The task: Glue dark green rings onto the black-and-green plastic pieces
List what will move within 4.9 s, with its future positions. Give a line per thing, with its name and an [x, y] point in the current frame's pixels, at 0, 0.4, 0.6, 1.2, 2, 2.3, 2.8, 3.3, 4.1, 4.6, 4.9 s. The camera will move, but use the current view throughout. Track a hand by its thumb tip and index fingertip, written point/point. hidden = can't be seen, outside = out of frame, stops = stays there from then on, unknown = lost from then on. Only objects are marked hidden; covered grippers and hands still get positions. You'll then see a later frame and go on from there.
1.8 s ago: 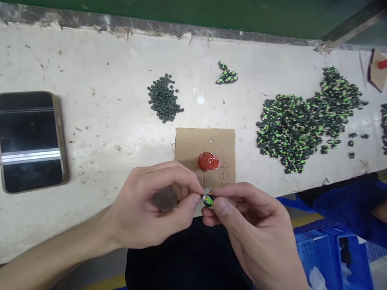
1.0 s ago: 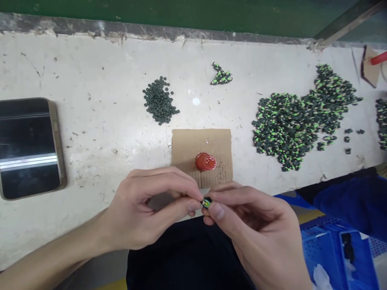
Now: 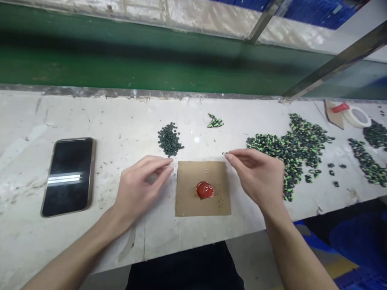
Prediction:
black-and-green plastic piece: [224, 154] [223, 138] stops
black-and-green plastic piece: hidden hidden hidden hidden [243, 207] [240, 211] [210, 217] [205, 220] [206, 215] [187, 215] [181, 229]
left hand: [172, 169]/[177, 165] [169, 154]/[171, 158] [167, 155]/[169, 161] [186, 172]/[171, 179] [183, 175]/[176, 187] [184, 176]/[178, 191] [199, 192]/[188, 212] [198, 198]/[188, 218] [193, 186]/[188, 203] [195, 191]/[189, 205] [195, 194]/[188, 198]
right hand: [229, 158]/[228, 160] [250, 131]/[248, 136] [262, 170]/[253, 168] [255, 179]/[242, 179] [244, 205]/[249, 210] [241, 212]/[244, 211] [212, 216]/[212, 214] [208, 217]/[207, 218] [212, 217]/[201, 208] [201, 221]/[180, 202] [190, 229]/[179, 196]

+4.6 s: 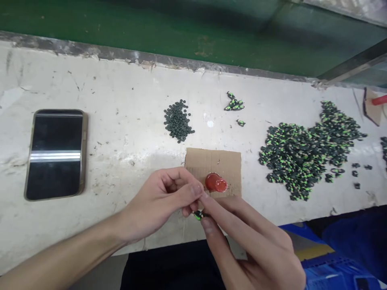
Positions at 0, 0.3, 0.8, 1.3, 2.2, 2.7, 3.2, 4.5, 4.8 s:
black-and-green plastic piece: [198, 215] [192, 235] [210, 257] [224, 242] [232, 192] [231, 192] [246, 199] [230, 221] [225, 215]
small dark green ring: hidden hidden [206, 195] [209, 202] [201, 190] [201, 190] [203, 192] [213, 209] [212, 205]
left hand: [214, 188]/[203, 204] [210, 191]/[203, 196] [201, 199]/[218, 200] [210, 204]/[221, 209] [196, 185]/[197, 196] [196, 189]/[195, 201] [197, 190]/[203, 199] [209, 208]/[217, 212] [214, 210]/[232, 210]
right hand: [213, 220]/[193, 201] [200, 229]/[194, 196] [219, 241]/[217, 201] [233, 235]/[219, 215] [236, 199]/[234, 196] [235, 200]/[233, 198] [245, 197]/[244, 195] [236, 218]/[236, 219] [233, 211]/[235, 215]

